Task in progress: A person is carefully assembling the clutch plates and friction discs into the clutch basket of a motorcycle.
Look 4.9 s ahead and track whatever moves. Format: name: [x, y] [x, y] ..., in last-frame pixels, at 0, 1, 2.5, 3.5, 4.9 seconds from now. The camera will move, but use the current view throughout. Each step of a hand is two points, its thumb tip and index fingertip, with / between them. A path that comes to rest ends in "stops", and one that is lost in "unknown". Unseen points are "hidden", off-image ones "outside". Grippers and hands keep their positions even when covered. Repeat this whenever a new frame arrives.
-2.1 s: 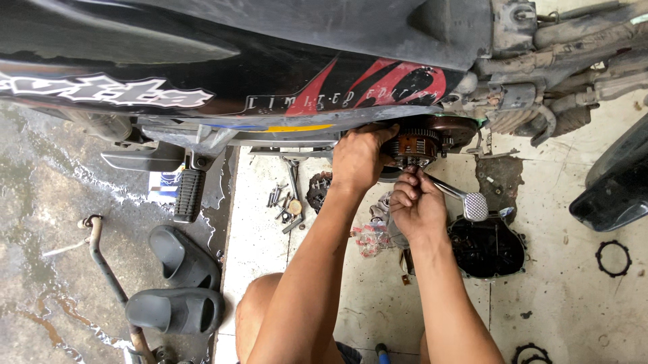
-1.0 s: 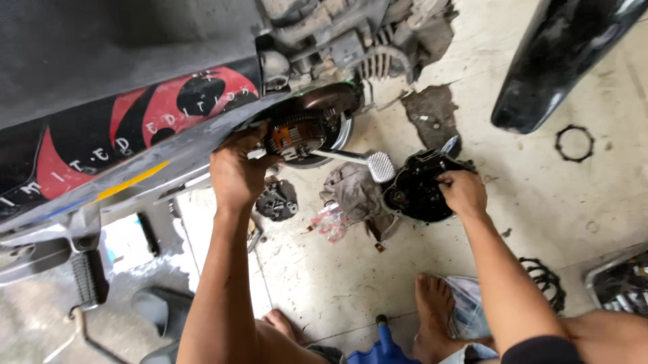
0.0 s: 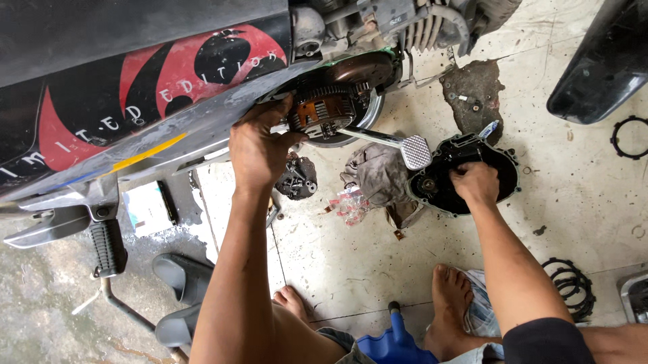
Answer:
small dark clutch bolt: hidden hidden hidden [435, 195] [332, 187]
left hand: [306, 137]/[292, 100] [307, 141]/[292, 99] [305, 141]/[293, 103] [402, 201]/[400, 184] [339, 205]/[329, 191]
right hand: [455, 177]/[460, 172] [447, 178]/[451, 175] [451, 184]/[453, 180] [443, 203]/[439, 200] [342, 192]/[342, 172]

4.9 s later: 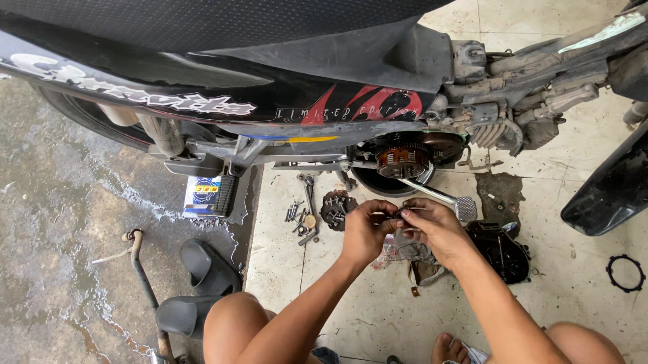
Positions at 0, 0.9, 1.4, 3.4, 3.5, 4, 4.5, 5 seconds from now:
small dark clutch bolt: [397, 213] [390, 186] [392, 182] hidden hidden hidden hidden hidden
left hand: [401, 227]/[395, 215] [383, 196]/[375, 186] [384, 186]/[383, 177] [379, 175]/[377, 173] [368, 178]/[364, 176] [392, 194]/[387, 195] [408, 206]/[410, 196] [410, 218]/[412, 209]
right hand: [404, 219]/[405, 207] [394, 188]/[399, 185] [394, 191]/[404, 190] [396, 170]/[385, 176] [393, 183]/[397, 190] [389, 216]/[392, 210] [495, 273]/[493, 263] [476, 269]/[475, 262]

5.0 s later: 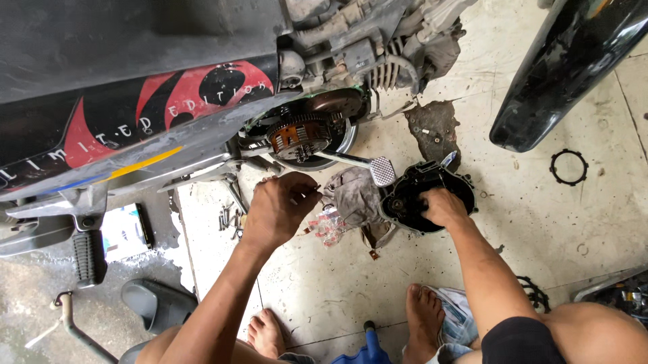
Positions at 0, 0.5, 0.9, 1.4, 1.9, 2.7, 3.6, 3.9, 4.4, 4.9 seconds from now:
small dark clutch bolt: [317, 189] [325, 193] [293, 205] [303, 206] [307, 212] [294, 174] [293, 157] [296, 156] hidden hidden
left hand: [317, 205]/[318, 192] [321, 207]/[329, 197] [286, 218]/[293, 205] [302, 223]/[304, 211] [304, 233]/[306, 222] [273, 201]/[276, 188] [277, 176]/[282, 177] [273, 169]/[279, 171] [272, 168]/[282, 156] [267, 156]/[277, 160]
right hand: [422, 214]/[420, 206] [421, 215]/[424, 207] [419, 200]/[419, 199] [414, 197]/[415, 202] [323, 209]/[327, 194] [304, 161]/[317, 162] [299, 163]/[310, 161] [303, 162]/[311, 162] [311, 159]/[301, 166] [312, 164]/[302, 169]

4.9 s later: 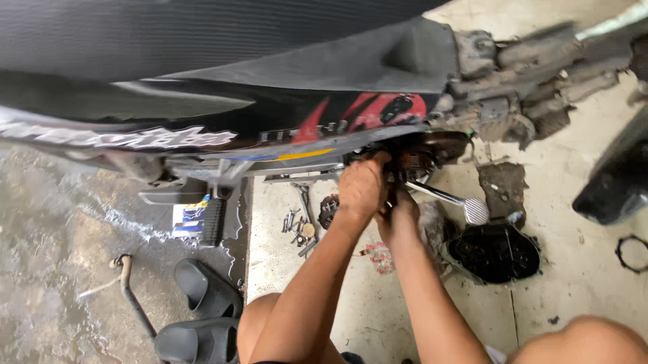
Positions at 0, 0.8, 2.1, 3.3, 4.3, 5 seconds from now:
left hand: [375, 173]/[379, 179] [377, 180]/[384, 163] stops
right hand: [397, 190]/[388, 193] [395, 186]/[386, 196] [387, 193]/[382, 198] [504, 239]/[506, 237] [496, 248]/[497, 249] [490, 244]/[491, 242]

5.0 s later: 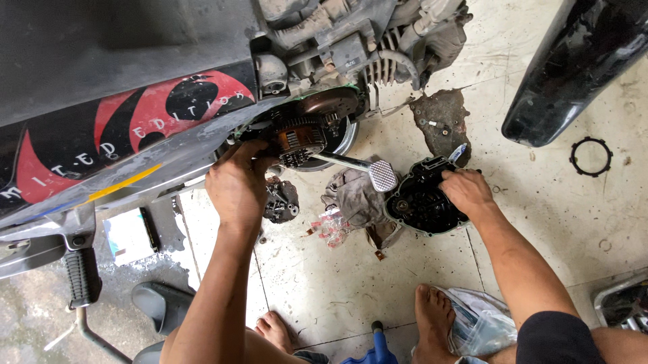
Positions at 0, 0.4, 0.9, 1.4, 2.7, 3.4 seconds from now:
small dark clutch bolt: hidden hidden hidden [332, 227] [307, 194] [317, 153]
left hand: [270, 160]/[265, 151] [271, 161]/[265, 151] [276, 162]/[273, 149] [333, 255]/[327, 234] [302, 220]/[300, 206] [279, 173]/[280, 160]
right hand: [439, 189]/[440, 186] [444, 190]/[446, 195] [439, 226]/[438, 225] [344, 231]/[342, 228] [320, 199]/[316, 181] [324, 161]/[329, 157]

